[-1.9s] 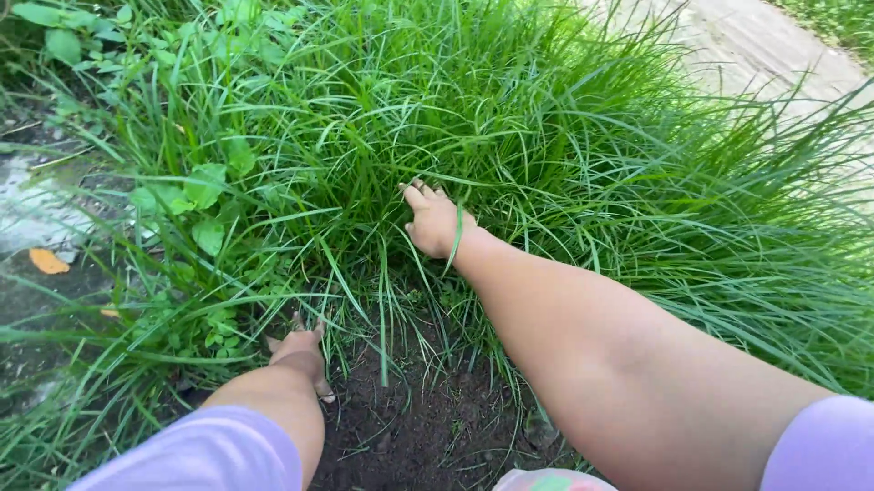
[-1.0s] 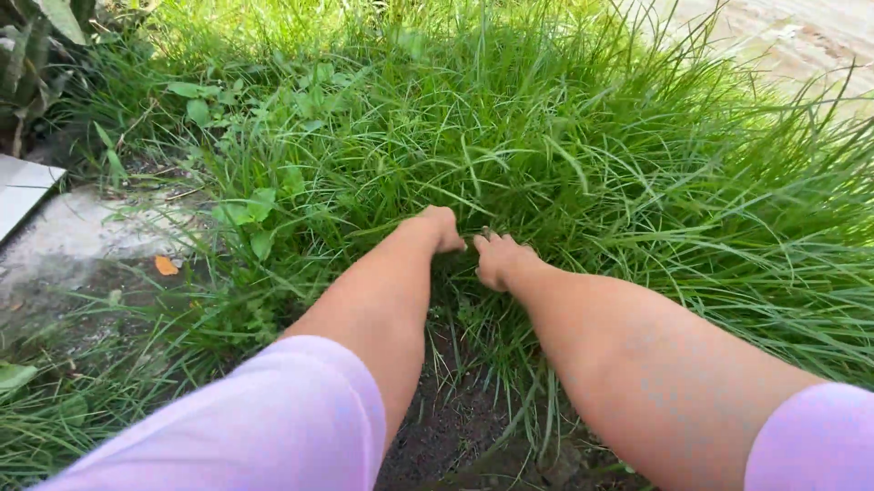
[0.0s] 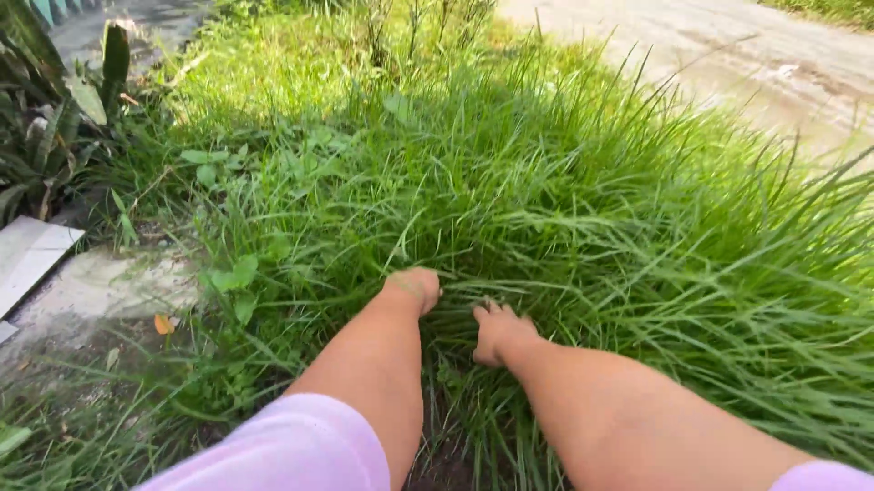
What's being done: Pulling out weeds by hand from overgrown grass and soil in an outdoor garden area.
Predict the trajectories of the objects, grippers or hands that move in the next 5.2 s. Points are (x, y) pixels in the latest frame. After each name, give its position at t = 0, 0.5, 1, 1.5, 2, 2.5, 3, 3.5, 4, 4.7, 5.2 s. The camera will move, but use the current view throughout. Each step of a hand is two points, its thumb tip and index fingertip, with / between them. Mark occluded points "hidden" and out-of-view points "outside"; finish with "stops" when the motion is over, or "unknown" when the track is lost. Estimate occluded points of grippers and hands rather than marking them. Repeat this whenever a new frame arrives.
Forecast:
grass clump with muddy roots: hidden hidden hidden hidden hidden hidden hidden (501, 313) (533, 345) (449, 262) (429, 265)
left hand: (437, 299)/(430, 294) (453, 310)/(438, 307) (443, 311)/(431, 309) (444, 317)/(431, 316) (440, 316)/(431, 319) (448, 297)/(431, 293) (445, 337)/(384, 318) (462, 410)/(408, 369) (429, 399)/(427, 374) (465, 372)/(443, 380) (440, 256)/(460, 277)
right hand: (479, 357)/(479, 305) (486, 349)/(483, 309) (478, 351)/(482, 314) (477, 342)/(489, 307) (478, 315)/(496, 300) (478, 296)/(481, 273) (464, 245)/(462, 238) (487, 355)/(478, 335) (517, 357)/(519, 359) (445, 238)/(449, 255) (437, 273)/(445, 269)

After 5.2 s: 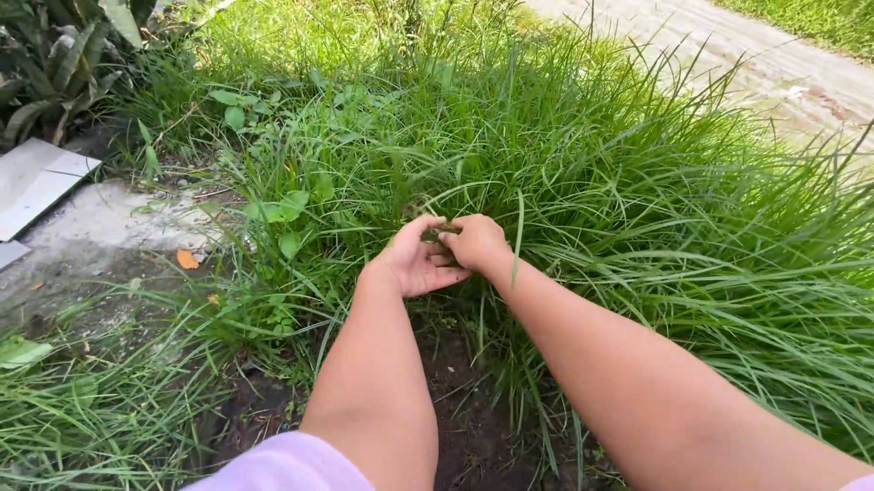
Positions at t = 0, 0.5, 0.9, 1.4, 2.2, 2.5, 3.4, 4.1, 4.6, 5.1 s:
grass clump with muddy roots: (433, 229) (356, 231) outside hidden hidden hidden hidden hidden hidden hidden
thin tuft of long grass: hidden hidden hidden hidden (529, 312) (532, 311) (431, 207) (275, 164) (166, 270) hidden
left hand: (446, 219)/(465, 243) (324, 215)/(332, 214) (90, 143)/outside (473, 331)/(452, 315) (484, 387)/(465, 350) (482, 384)/(468, 353) (418, 196)/(434, 207) (176, 142)/(183, 135) (216, 135)/(123, 141) (330, 268)/(300, 219)
right hand: (441, 237)/(449, 234) (412, 272)/(422, 234) (469, 269)/(464, 235) (525, 364)/(506, 326) (504, 331)/(504, 330) (514, 329)/(516, 327) (433, 206)/(434, 206) (406, 247)/(423, 226) (408, 250)/(427, 194) (399, 253)/(390, 249)

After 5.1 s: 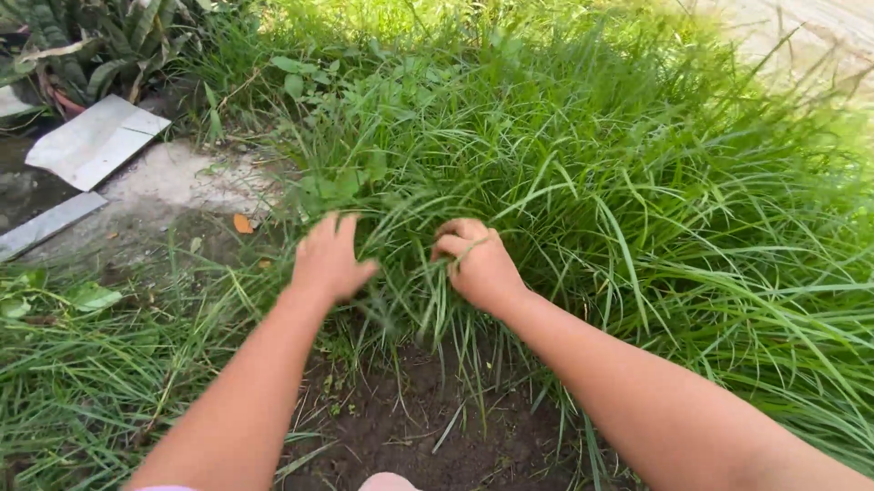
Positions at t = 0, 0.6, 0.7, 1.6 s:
left hand: (374, 267)/(348, 213) (381, 318)/(348, 289) (392, 311)/(357, 282) (477, 268)/(452, 272)
right hand: (448, 260)/(440, 255) (489, 305)/(468, 267) (504, 306)/(480, 271) (469, 282)/(477, 251)

